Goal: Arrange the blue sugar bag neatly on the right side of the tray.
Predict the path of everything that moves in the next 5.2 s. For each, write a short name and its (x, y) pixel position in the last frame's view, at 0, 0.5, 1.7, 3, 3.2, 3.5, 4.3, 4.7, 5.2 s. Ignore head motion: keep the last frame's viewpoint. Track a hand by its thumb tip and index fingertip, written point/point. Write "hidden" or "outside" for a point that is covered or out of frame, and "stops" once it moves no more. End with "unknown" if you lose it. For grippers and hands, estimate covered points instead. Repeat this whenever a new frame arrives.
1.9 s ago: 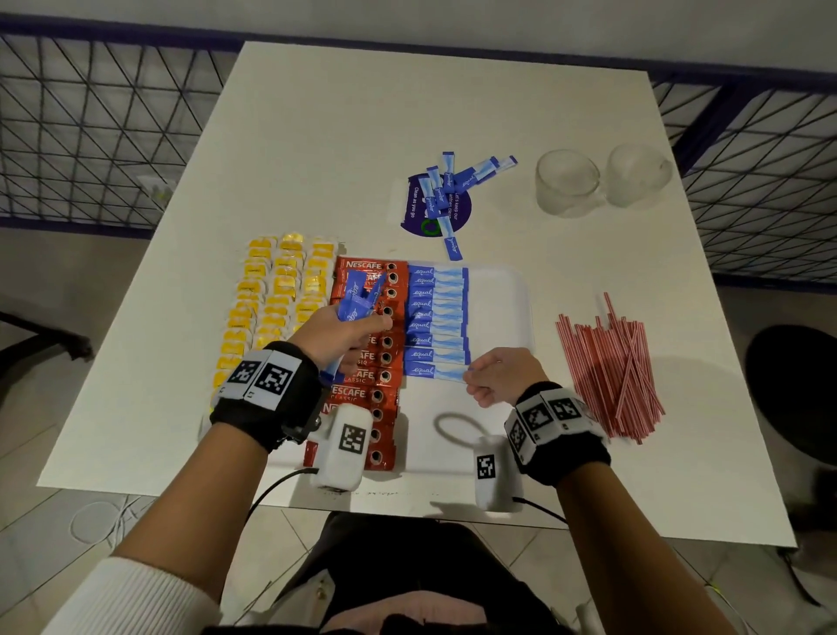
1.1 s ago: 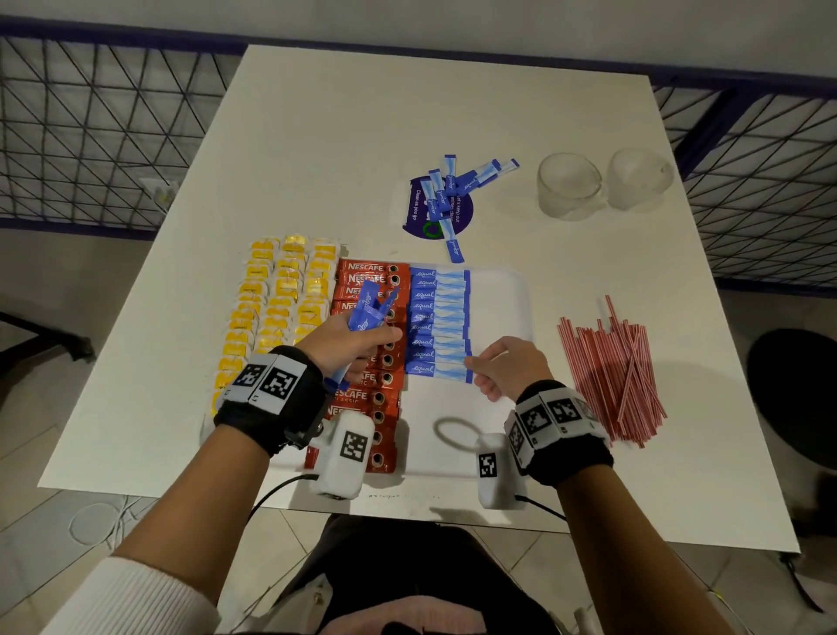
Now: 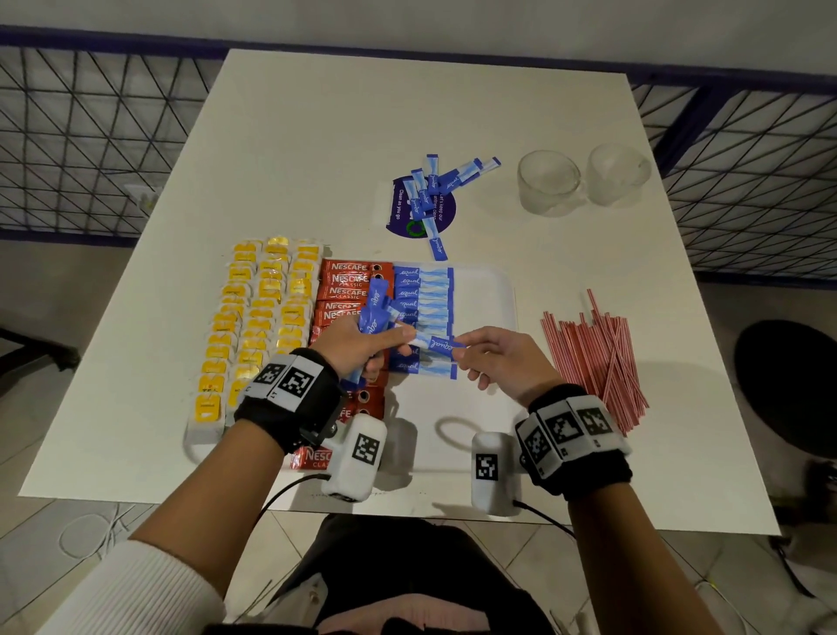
bunch of blue sugar sachets: (374, 314) (390, 329) (408, 343) (428, 350) (419, 344) (381, 326) (410, 312) (409, 314) (415, 345)
blue sugar sachet: (432, 343) (436, 331) (423, 384) hidden hidden (416, 381) (416, 381) hidden hidden
blue sugar sachet: hidden hidden hidden (442, 336) (444, 340) (444, 343) (465, 322) (453, 327) (438, 379)
left hand: (412, 327)/(409, 342) (426, 340)/(418, 344) (419, 366)/(400, 359) (452, 377)/(439, 370) (450, 368)/(426, 374) (404, 339)/(386, 358) (441, 325)/(405, 352) (432, 340)/(419, 344) (427, 380)/(420, 373)
right hand: (453, 351)/(453, 345) (421, 359)/(427, 362) (457, 392)/(465, 395) (443, 337)/(441, 327) (461, 336)/(461, 335) (472, 344)/(467, 345) (436, 353)/(442, 352) (407, 357)/(416, 367) (463, 379)/(460, 377)

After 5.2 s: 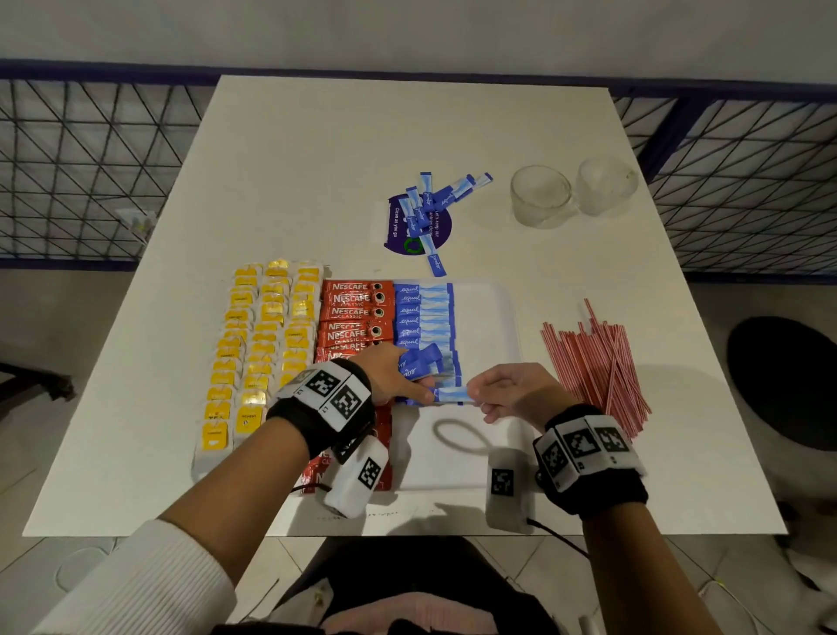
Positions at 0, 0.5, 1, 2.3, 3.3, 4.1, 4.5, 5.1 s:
bunch of blue sugar sachets: (420, 363) (412, 372) (418, 392) (408, 361) (394, 350) (402, 361) (393, 352) (394, 374)
blue sugar sachet: (445, 395) (425, 416) stops
blue sugar sachet: hidden hidden hidden (432, 356) (435, 357) (428, 356) (440, 375) (425, 432)
left hand: (433, 397)/(426, 390) (428, 393)/(401, 391) (421, 414)/(407, 390) (441, 376)/(420, 391) (404, 356)/(418, 339) (429, 326)/(441, 352) (420, 359)/(405, 373) (405, 385)/(403, 384)
right hand: (469, 394)/(466, 392) (452, 427)/(459, 425) (448, 418)/(460, 419) (430, 347)/(434, 348) (458, 352)/(467, 351) (428, 358)/(450, 362) (462, 376)/(458, 368) (452, 432)/(453, 433)

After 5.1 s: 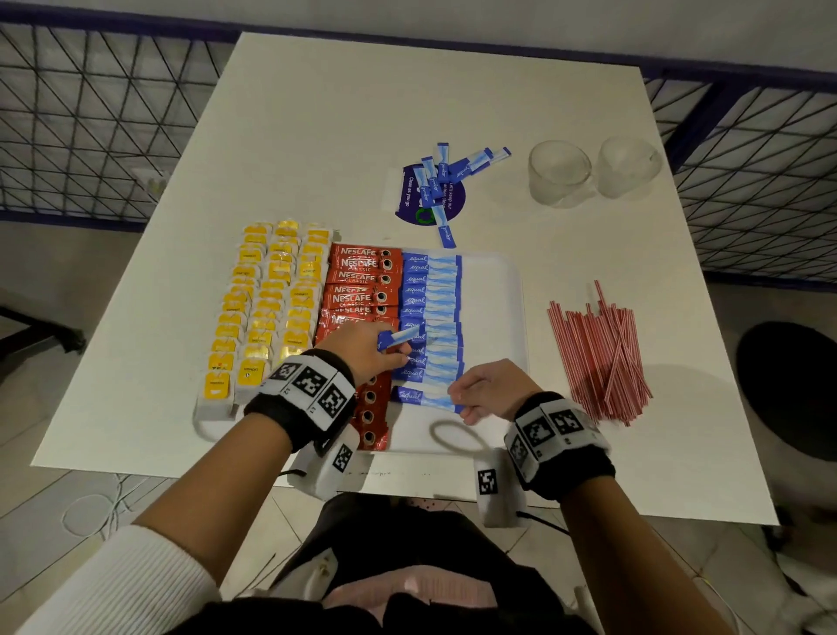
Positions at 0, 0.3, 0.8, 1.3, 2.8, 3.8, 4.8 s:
bunch of blue sugar sachets: (396, 339) (399, 342) (407, 347) (406, 351) (380, 375) (401, 388) (402, 360)
left hand: (406, 350)/(405, 350) (404, 352)/(395, 357) (409, 360)/(404, 340) (405, 360)/(401, 349) (406, 389)/(396, 395) (413, 397)/(407, 387) (434, 363)/(427, 374)
right hand: (450, 401)/(451, 401) (450, 389)/(451, 390) (437, 389)/(460, 382) (438, 387)/(462, 369) (458, 416)/(461, 414) (450, 410)/(463, 404) (447, 358)/(450, 354)

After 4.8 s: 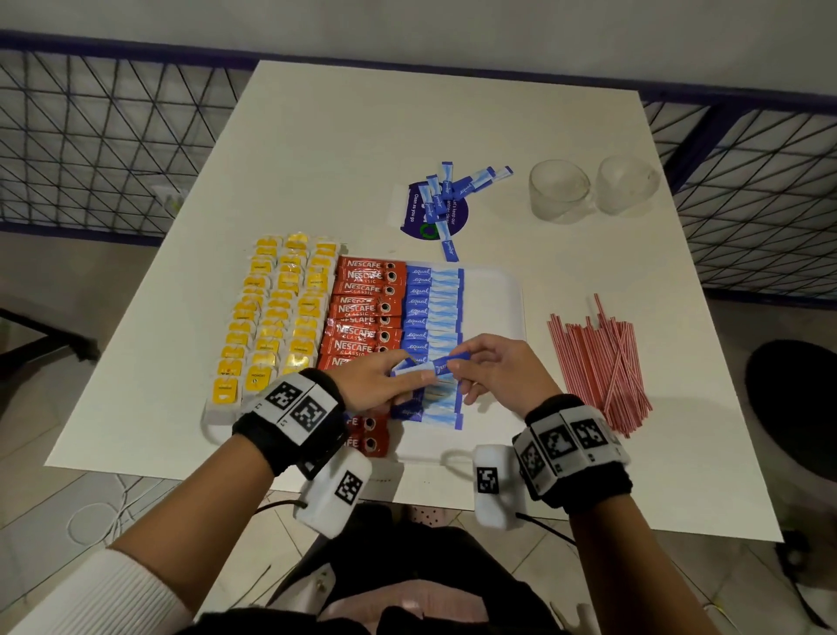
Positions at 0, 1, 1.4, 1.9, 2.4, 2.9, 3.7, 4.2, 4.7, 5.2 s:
bunch of blue sugar sachets: (403, 367) (406, 404) (399, 408) (413, 414) (413, 415) (422, 391) (404, 369) (415, 369) (416, 383) (396, 390)
blue sugar sachet: (438, 365) (439, 425) (431, 440) (435, 433) (435, 430) (426, 432) (426, 432) hidden hidden hidden
blue sugar sachet: hidden hidden hidden hidden hidden hidden (430, 397) (443, 378) (443, 398) (433, 391)
left hand: (434, 371)/(427, 381) (431, 424)/(433, 415) (419, 426)/(406, 411) (431, 430)/(420, 403) (429, 428)/(417, 400) (434, 399)/(439, 404) (417, 391)/(414, 387) (435, 395)/(432, 390) (438, 413)/(435, 413) (419, 420)/(414, 418)
right hand: (447, 366)/(450, 362) (457, 419)/(459, 422) (467, 442)/(459, 443) (467, 442)/(462, 442) (466, 438)/(464, 435) (428, 383)/(433, 370) (445, 397)/(448, 395) (418, 409)/(422, 411) (442, 412)/(431, 418) (435, 403)/(445, 395)

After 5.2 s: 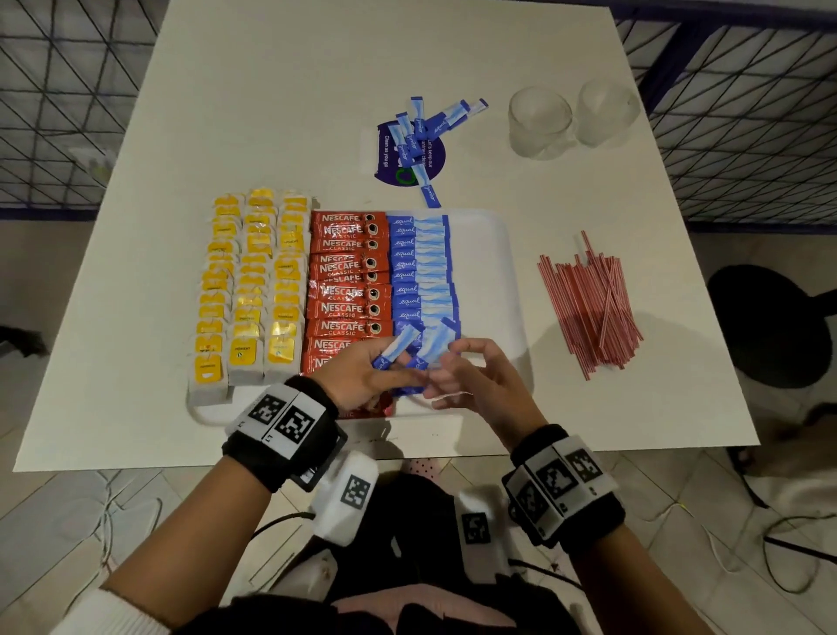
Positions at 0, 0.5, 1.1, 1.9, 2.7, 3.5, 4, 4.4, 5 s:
bunch of blue sugar sachets: (396, 348) (397, 375) (417, 375) (429, 383) (432, 400) (430, 389) (432, 387) hidden hidden
blue sugar sachet: (435, 344) (432, 403) (437, 401) (433, 408) stops
left hand: (424, 375)/(419, 374) (411, 391)/(406, 396) (420, 394)/(407, 382) (432, 400)/(416, 398) (415, 400)/(411, 394) (420, 394)/(413, 376) (412, 370)/(411, 356) (396, 201)/(392, 205) (372, 134)/(370, 117)
right hand: (440, 356)/(449, 348) (460, 397)/(458, 393) (459, 395)/(462, 387) (433, 386)/(435, 360) (455, 397)/(454, 405) (449, 399)/(449, 395) (458, 368)/(461, 365) (466, 200)/(469, 203) (413, 191)/(435, 193)

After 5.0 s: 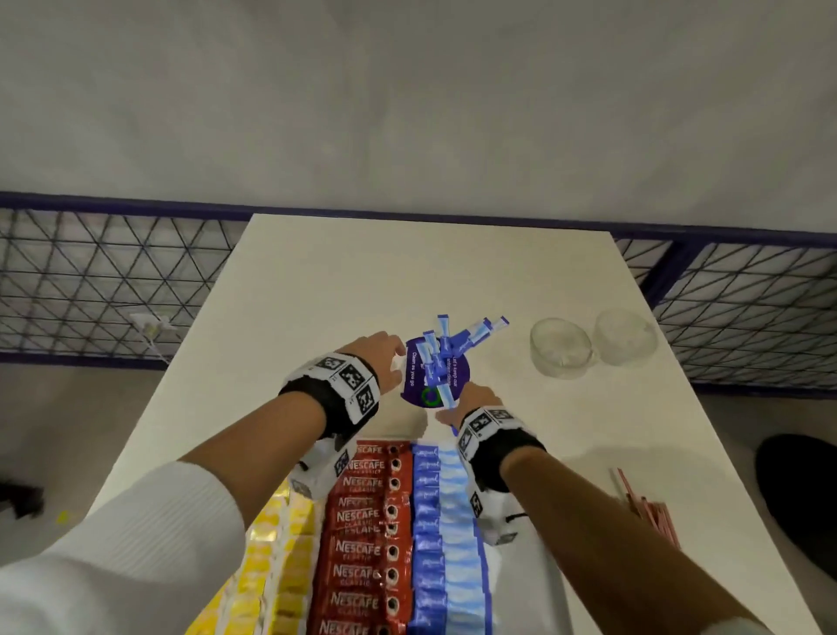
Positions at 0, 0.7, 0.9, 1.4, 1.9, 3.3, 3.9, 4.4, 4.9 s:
pile of blue sugar sachets: (443, 351) (451, 355) (448, 360) (439, 371) (423, 342) (401, 449) (406, 432) (396, 430) (375, 418)
blue sugar sachet: hidden hidden hidden hidden hidden (453, 465) (474, 457) (445, 461) (442, 449)
left hand: (400, 371)/(399, 349) (429, 363)/(454, 337) (420, 361)/(432, 340) (416, 375)/(421, 353) (414, 352)/(410, 341) (430, 444)/(429, 476) (437, 458)/(428, 467) (419, 450)/(403, 465) (395, 434)/(386, 444)
right hand: (437, 415)/(459, 414) (475, 324)/(471, 308) (478, 350)/(470, 321) (449, 356)/(463, 352) (454, 340)/(456, 343) (454, 487)/(454, 476) (453, 457)/(451, 466) (473, 454)/(470, 459) (465, 447)/(465, 451)

